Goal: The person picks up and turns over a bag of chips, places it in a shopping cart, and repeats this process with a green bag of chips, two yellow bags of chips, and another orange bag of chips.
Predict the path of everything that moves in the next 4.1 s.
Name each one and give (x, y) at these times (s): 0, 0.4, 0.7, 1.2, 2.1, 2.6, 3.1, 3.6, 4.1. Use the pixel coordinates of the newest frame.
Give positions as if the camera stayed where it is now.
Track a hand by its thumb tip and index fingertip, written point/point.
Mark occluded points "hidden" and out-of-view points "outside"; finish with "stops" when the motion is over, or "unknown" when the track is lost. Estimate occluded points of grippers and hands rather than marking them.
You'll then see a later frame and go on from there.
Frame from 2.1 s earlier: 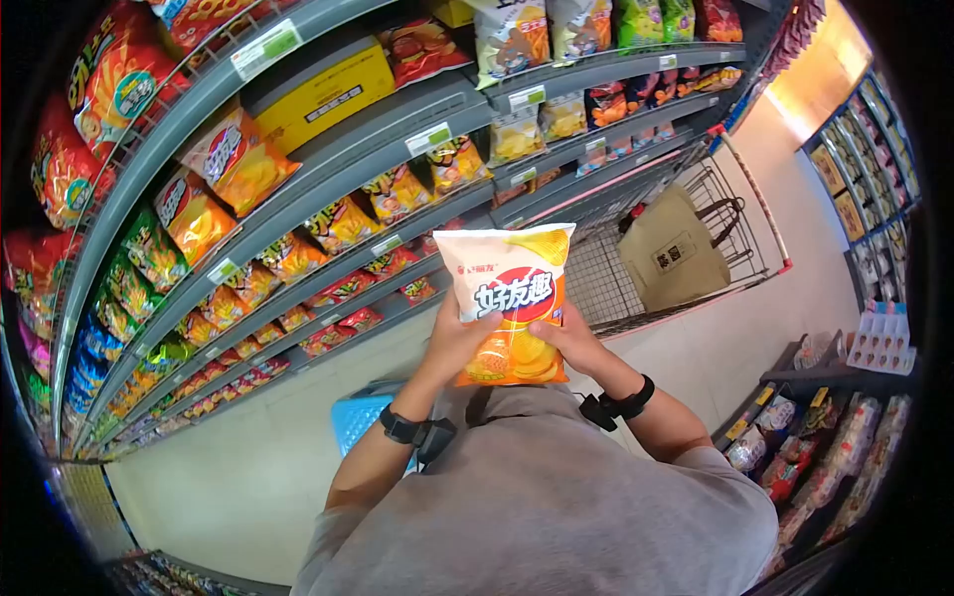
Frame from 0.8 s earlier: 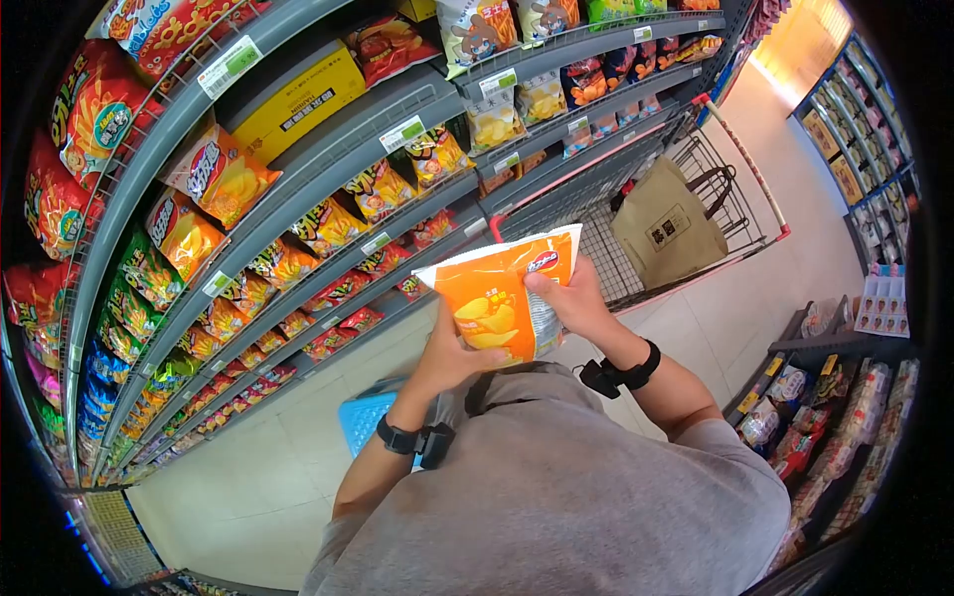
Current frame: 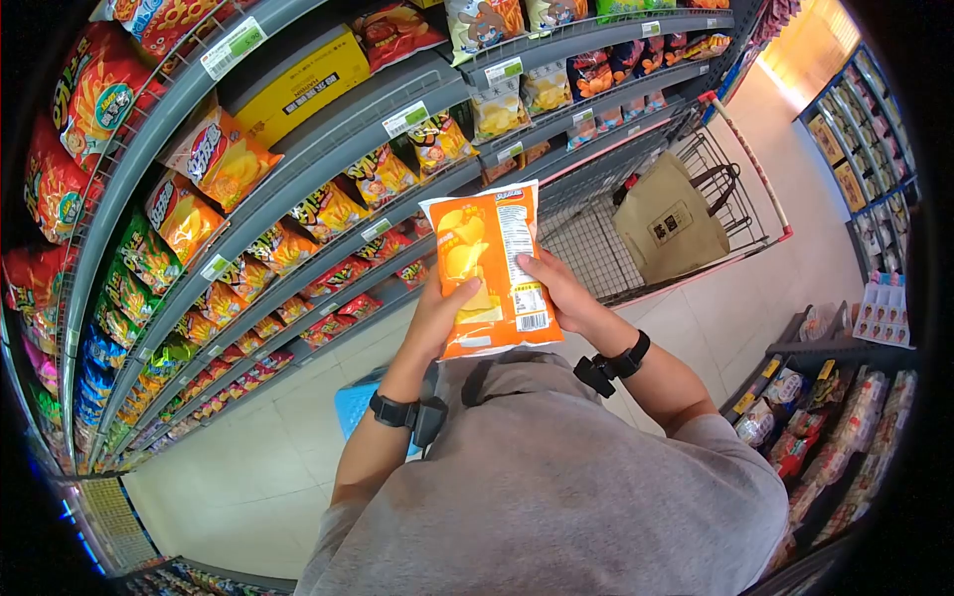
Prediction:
orange and cream chip bag: (489, 270) (492, 272) (510, 248) (483, 274) (565, 287) stops
left hand: (476, 280)/(468, 259) (480, 275)/(474, 258) (483, 273)/(459, 242) (473, 273)/(470, 257) (458, 253)/(460, 232) (75, 457)/(67, 438) (75, 428)/(69, 416) (174, 227)/(158, 210) (205, 195)/(181, 177)
right hand: (519, 259)/(505, 254) (521, 261)/(507, 255) (527, 259)/(530, 239) (532, 284)/(536, 244) (558, 254)/(554, 225) (220, 197)/(162, 109) (120, 218)/(80, 189) (201, 183)/(196, 149) (226, 176)/(225, 147)

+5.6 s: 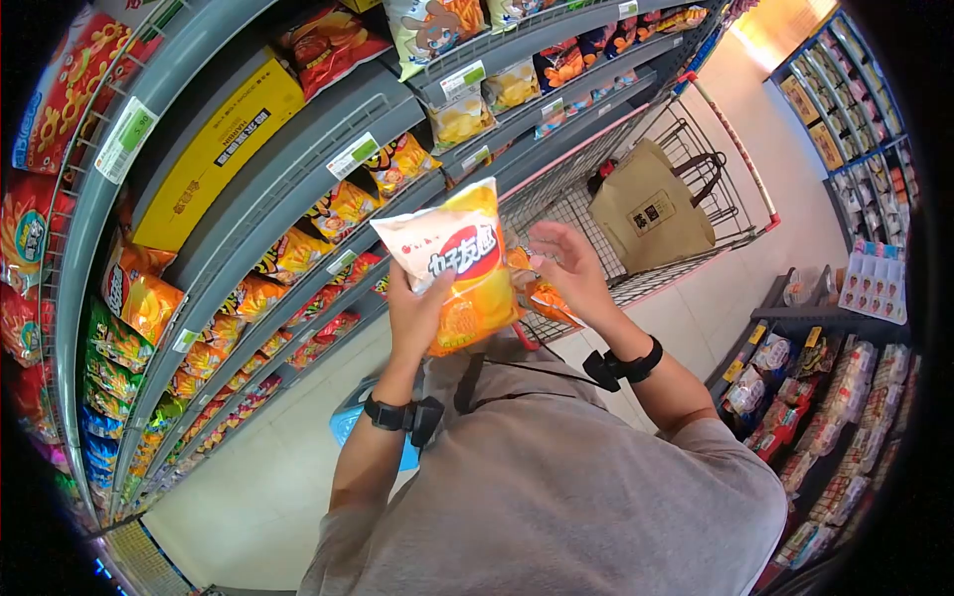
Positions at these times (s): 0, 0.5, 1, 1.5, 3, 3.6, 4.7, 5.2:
orange and cream chip bag: (549, 301) (532, 288) (563, 253) (557, 259) stops
orange and cream chip bag: (456, 268) (416, 269) (415, 277) (473, 250) (475, 260) (482, 265) (487, 221) (561, 261)
left hand: (453, 273)/(425, 244) (409, 276)/(376, 256) (410, 285)/(379, 266) (484, 272)/(445, 224) (469, 296)/(448, 260) (472, 283)/(461, 268) (506, 245)/(483, 220) (530, 268)/(533, 266)
right hand: (533, 263)/(538, 224) (544, 308)/(546, 272) (570, 268)/(573, 251) (492, 292)/(499, 214) (516, 280)/(502, 241) (510, 270)/(497, 265) (538, 264)/(531, 225) (587, 282)/(584, 262)

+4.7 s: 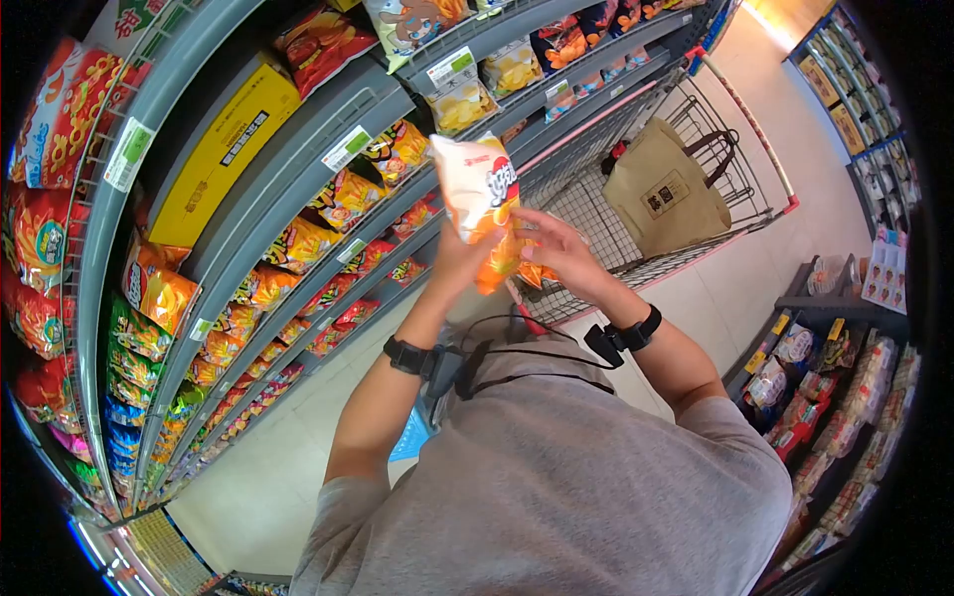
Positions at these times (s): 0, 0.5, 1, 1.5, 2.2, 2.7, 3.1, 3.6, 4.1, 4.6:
orange and cream chip bag: (483, 206) (564, 246) (552, 273) (549, 288) stops
orange and cream chip bag: (158, 291) (158, 291) (158, 291) (158, 291) (158, 291) (158, 291) (157, 292) (158, 296) (283, 405) (405, 433)
left hand: (495, 229)/(475, 205) (528, 252)/(534, 250) (505, 332)/(504, 340) (555, 334)/(556, 337) (450, 316)/(454, 306) (220, 333)/(214, 318) (154, 334)/(137, 331) (161, 349)/(138, 340) (273, 465)/(237, 418) (387, 465)/(367, 429)
right hand: (525, 247)/(520, 208) (586, 266)/(585, 245) (580, 295)/(585, 273) (566, 346)/(560, 342) (554, 300)/(552, 296) (277, 333)/(263, 328) (158, 309)/(148, 278) (159, 339)/(143, 314) (295, 450)/(268, 411) (408, 479)/(404, 432)

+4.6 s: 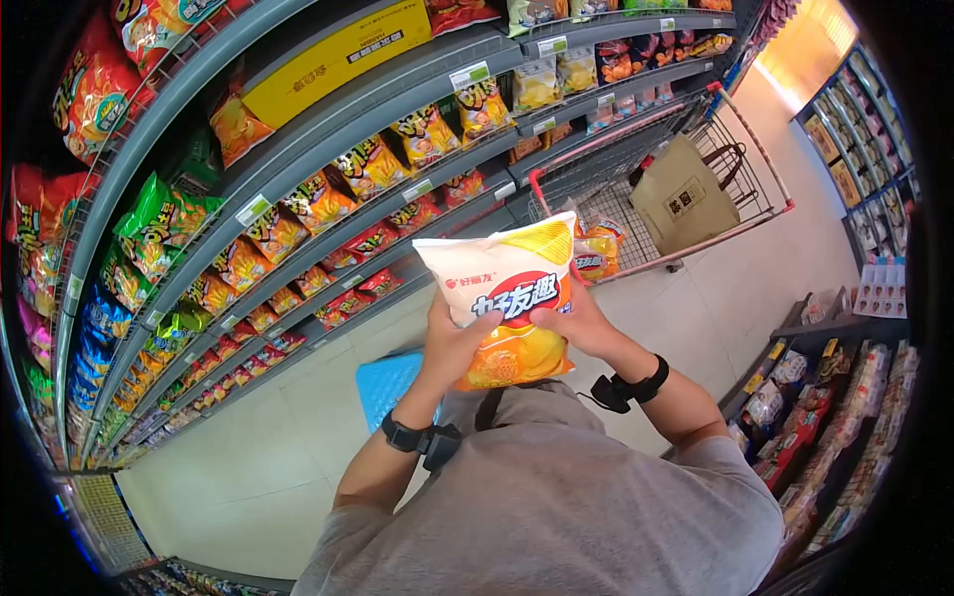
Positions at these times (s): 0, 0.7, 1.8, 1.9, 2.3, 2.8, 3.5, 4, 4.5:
orange and cream chip bag: (504, 301) (413, 265) (333, 235) (337, 230) (338, 220) (328, 232) (337, 223) (332, 228) (363, 207)
wire shopping cart with red trim: (663, 194) (663, 194) (659, 195) (659, 197) (652, 206) (640, 218) (630, 221) (616, 211) (631, 215)
left hand: (498, 312)/(477, 275) (395, 271)/(382, 242) (318, 237)/(310, 221) (322, 233)/(314, 217) (325, 222)/(318, 207) (315, 235)/(308, 221) (327, 228)/(318, 214) (319, 234)/(312, 219) (353, 211)/(348, 195)
right hand: (531, 315)/(524, 273) (461, 249)/(458, 235) (540, 244)/(544, 244) (543, 244)/(541, 242) (543, 258)/(543, 256) (485, 217)/(492, 221) (466, 236)/(477, 238) (438, 228)/(444, 221) (465, 227)/(464, 217)

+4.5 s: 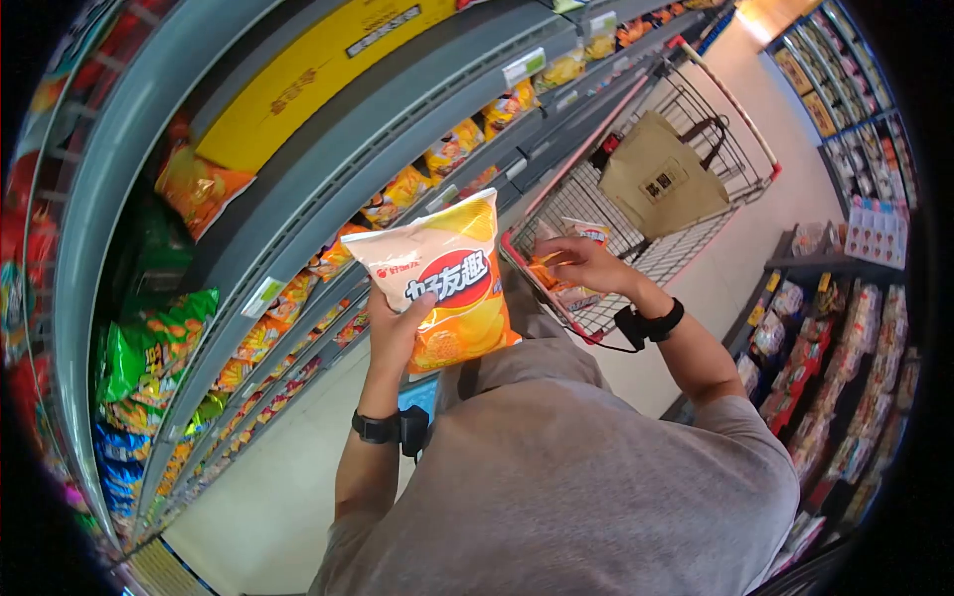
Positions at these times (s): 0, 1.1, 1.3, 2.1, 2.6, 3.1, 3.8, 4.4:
orange and cream chip bag: (438, 282) (473, 227) (515, 204) (549, 246) (573, 244) (567, 262) (607, 204) (607, 204)
left hand: (431, 293)/(406, 263) (436, 223)/(426, 200) (474, 255)/(446, 210) (580, 251)/(558, 225) (642, 250)/(610, 231) (644, 262)/(634, 254) (706, 277)/(691, 270) (612, 370)/(609, 358)
right hand: (553, 272)/(540, 253) (499, 234)/(489, 203) (524, 218)/(529, 180) (617, 236)/(602, 226) (678, 237)/(657, 232) (681, 259)/(663, 252) (650, 164)/(639, 165) (521, 260)/(520, 251)

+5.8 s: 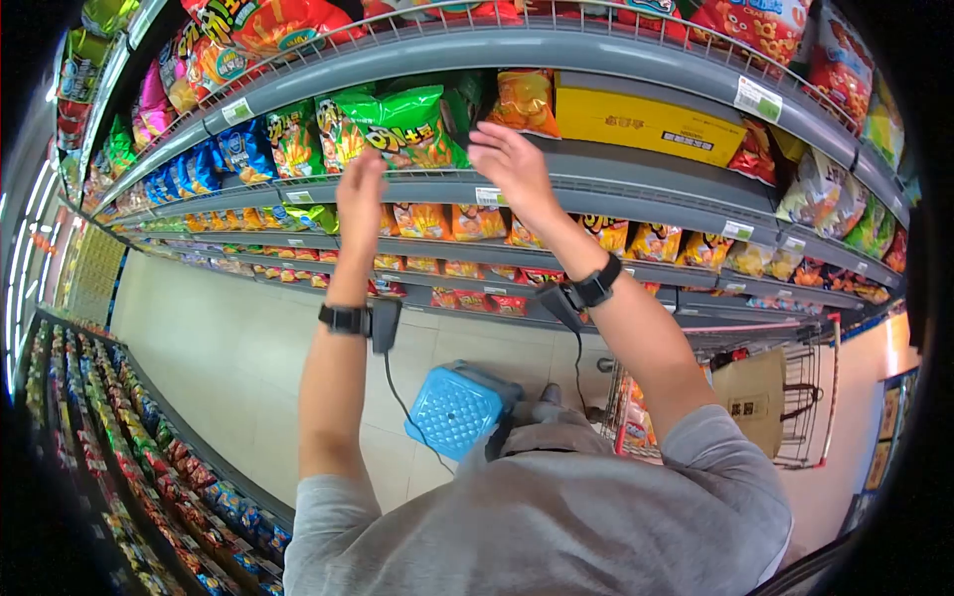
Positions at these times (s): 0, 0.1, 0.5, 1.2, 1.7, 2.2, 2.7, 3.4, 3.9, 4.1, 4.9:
green chip bag: (405, 128) (405, 128) (415, 121) (465, 310) (492, 346) (553, 368) (618, 377) (634, 381) (617, 314) (575, 284) (571, 299)
left hand: (376, 160)/(372, 150) (369, 134)/(350, 124) (386, 131)/(358, 109) (424, 298)/(424, 274) (455, 317)/(460, 304) (536, 353)/(533, 315) (630, 375)/(624, 349) (647, 396)/(645, 365) (582, 332)/(587, 293) (570, 299)/(571, 271) (546, 313)/(558, 267)
right hand: (472, 159)/(480, 126) (446, 142)/(465, 107) (445, 140)/(459, 98) (492, 294)/(495, 253) (495, 351)/(519, 312) (588, 351)/(586, 339) (650, 392)/(649, 370) (672, 390)/(664, 377) (617, 329)/(639, 311) (579, 334)/(605, 298) (613, 280)/(621, 265)

